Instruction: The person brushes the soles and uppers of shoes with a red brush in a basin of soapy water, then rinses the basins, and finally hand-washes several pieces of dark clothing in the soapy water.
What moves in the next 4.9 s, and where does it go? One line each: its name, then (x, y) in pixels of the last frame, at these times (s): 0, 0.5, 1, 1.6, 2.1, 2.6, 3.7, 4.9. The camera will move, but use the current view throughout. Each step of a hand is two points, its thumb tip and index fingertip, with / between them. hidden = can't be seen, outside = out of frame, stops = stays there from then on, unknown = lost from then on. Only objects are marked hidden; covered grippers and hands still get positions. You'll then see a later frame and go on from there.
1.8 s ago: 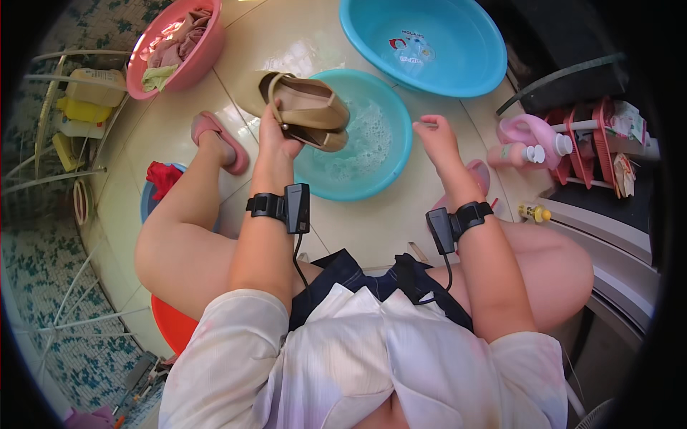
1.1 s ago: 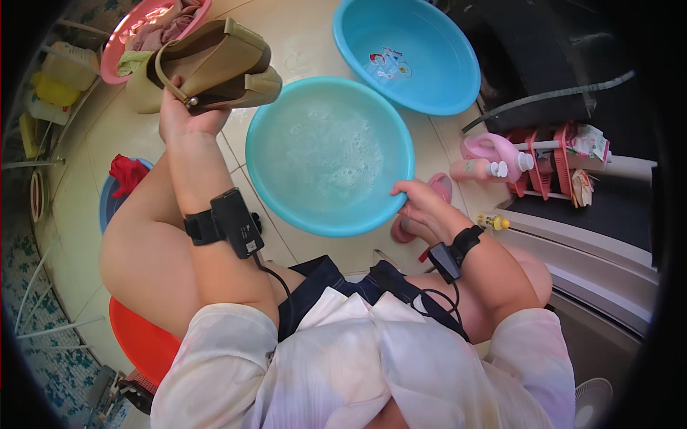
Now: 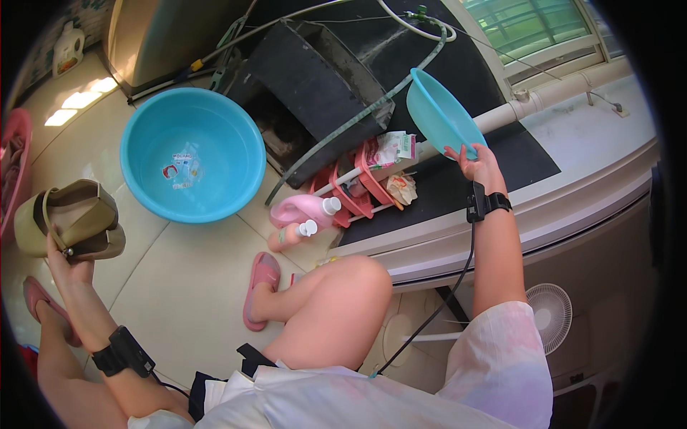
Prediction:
pair of beige shoes: (71, 222) (84, 216) (76, 220) (83, 217) (89, 215) (92, 213) (85, 220) (67, 235)
small turquoise basin: (444, 115) (425, 105) (385, 81) (386, 78) (377, 86) (394, 80) (384, 63) (276, 171)
left hand: (52, 223)/(62, 216) (66, 214)/(77, 211) (61, 219)/(70, 216) unknown
right hand: (471, 143)/(457, 149) (446, 123)/(447, 125) (404, 100)/(402, 100) (421, 91)/(422, 99) (421, 104)/(417, 111) (424, 113)/(417, 116) (414, 83)/(413, 90) (380, 145)/(371, 154)

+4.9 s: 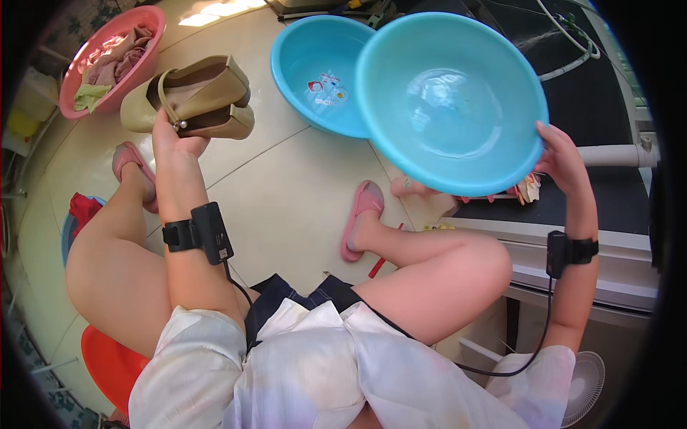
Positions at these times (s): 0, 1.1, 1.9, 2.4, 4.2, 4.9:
small turquoise basin: (451, 104) (259, 192) stops
large blue basin with cartoon print: (320, 77) (343, 95) (341, 97) (330, 91) (325, 82) (328, 79)
left hand: (171, 100)/(184, 93) (200, 86)/(199, 99) (270, 49)/(259, 70) (233, 68)/(229, 84) (199, 91)/(212, 100) (193, 84)/(209, 96)
right hand: (538, 124)/(526, 131) (412, 123)/(409, 132) (416, 114)/(420, 120) (419, 108)/(426, 114) (429, 81)/(440, 92) (435, 73)/(449, 83)

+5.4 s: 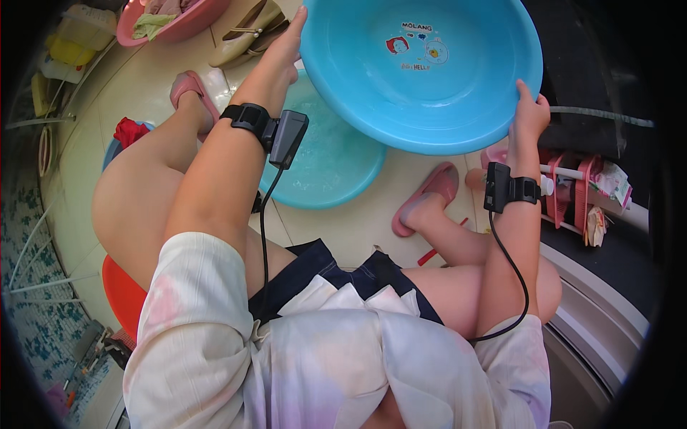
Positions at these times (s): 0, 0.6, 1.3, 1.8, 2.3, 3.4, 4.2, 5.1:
small turquoise basin: (322, 148) (322, 148) (322, 148) (322, 148) (322, 148) (313, 136) (313, 135) (336, 135)
large blue basin with cartoon print: (421, 59) (433, 59) (327, 38) (338, 51) (452, 62) (455, 67) stops
black patterned socks: (257, 203) (257, 203) (257, 203) (257, 203) (257, 203) (237, 181) (341, 161) (341, 161)
pale grey sock: hidden hidden hidden hidden (220, 212) hidden (230, 182) (340, 114)
left hand: (301, 7)/(297, 39) (302, 5)/(300, 30) (232, 68)/(238, 67) (234, 62)/(237, 62) (239, 93)/(240, 96) (205, 75)/(208, 78) (221, 157)/(201, 152) (326, 108)/(311, 99)
right hand: (521, 78)/(525, 88) (536, 75)/(542, 88) (490, 111)/(512, 129) (499, 121)/(529, 145) (505, 89)/(505, 91) (370, 127)/(383, 130) (393, 121)/(397, 108) (399, 133)/(406, 122)

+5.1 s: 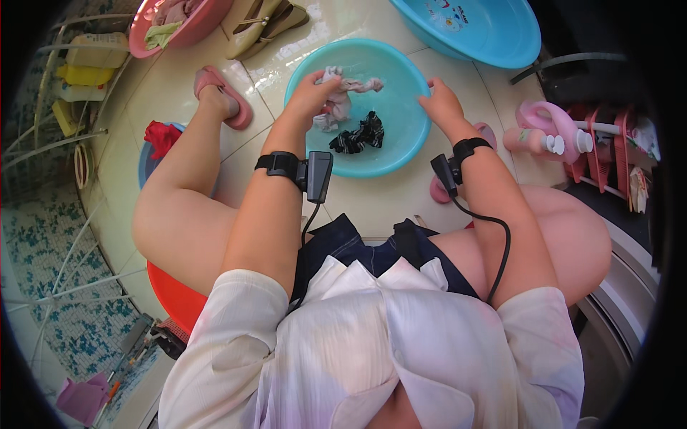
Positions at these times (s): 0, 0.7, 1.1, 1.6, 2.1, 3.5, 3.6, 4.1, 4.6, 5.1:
pale grey sock: (333, 112) (333, 112) (333, 112) (332, 112) (314, 102) (322, 73) (326, 75) (309, 73) (314, 75) (326, 81)
pale grey sock: (350, 83) (355, 96) (346, 90) (343, 79) (369, 111) (352, 70) (354, 74) (334, 87) (335, 84) (346, 88)
left hand: (340, 81)/(327, 76) (348, 104)/(332, 94) (351, 95)/(356, 91) (341, 105)/(335, 95) (332, 108)/(331, 108) (356, 97)/(347, 88) (352, 96)/(344, 91) (324, 83)/(347, 84) (339, 89)/(340, 82) (332, 83)/(352, 92)
right hand: (423, 99)/(429, 87) (390, 101)/(393, 95) (371, 93)/(372, 94) (367, 68)/(364, 73) (365, 92)/(367, 93) (369, 63)/(376, 61) (371, 69)/(378, 67) (327, 95)/(341, 91) (345, 92)/(355, 92) (352, 82)/(356, 82)

